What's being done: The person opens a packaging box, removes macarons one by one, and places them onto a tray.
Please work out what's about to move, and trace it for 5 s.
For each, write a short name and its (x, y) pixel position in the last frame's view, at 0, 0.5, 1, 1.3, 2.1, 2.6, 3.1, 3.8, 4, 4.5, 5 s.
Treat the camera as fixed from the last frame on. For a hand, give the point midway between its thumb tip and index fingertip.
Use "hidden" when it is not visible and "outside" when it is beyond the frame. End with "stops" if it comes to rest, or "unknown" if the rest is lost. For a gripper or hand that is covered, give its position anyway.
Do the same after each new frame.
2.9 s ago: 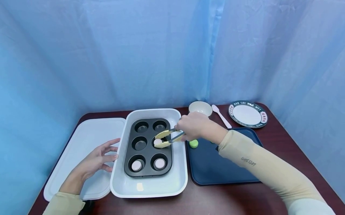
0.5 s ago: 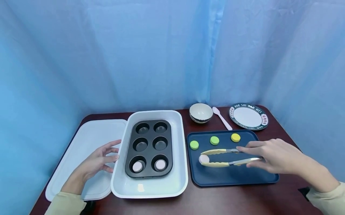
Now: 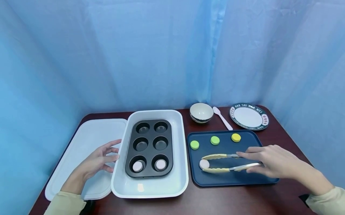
metal tongs with yellow tips: (237, 168) (238, 169) (238, 168) (233, 163) (175, 154) (160, 157) (156, 157) (154, 159) stops
right hand: (244, 163) (244, 164) (244, 162) (240, 156) (183, 147) (167, 150) (164, 150) (162, 152) (161, 155) stops

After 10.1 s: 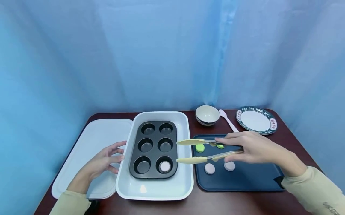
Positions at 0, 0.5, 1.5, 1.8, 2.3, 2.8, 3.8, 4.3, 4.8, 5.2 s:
metal tongs with yellow tips: (215, 156) (196, 162) (184, 162) (182, 162) (182, 163) (183, 162) (231, 150) (268, 162) (278, 168) (282, 171)
pale pink macaron: (165, 166) (165, 166) (165, 166) (165, 164) (165, 164) (164, 165) (195, 144) (233, 149) (243, 156) (247, 160)
right hand: (223, 149) (203, 155) (191, 156) (190, 156) (190, 159) (191, 157) (240, 147) (276, 159) (285, 165) (289, 168)

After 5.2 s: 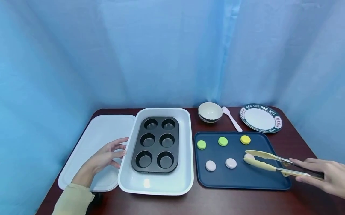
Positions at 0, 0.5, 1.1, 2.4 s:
metal tongs with yellow tips: (285, 171) (290, 174) (290, 156) hidden
right hand: (292, 168) (299, 169) (304, 150) unknown

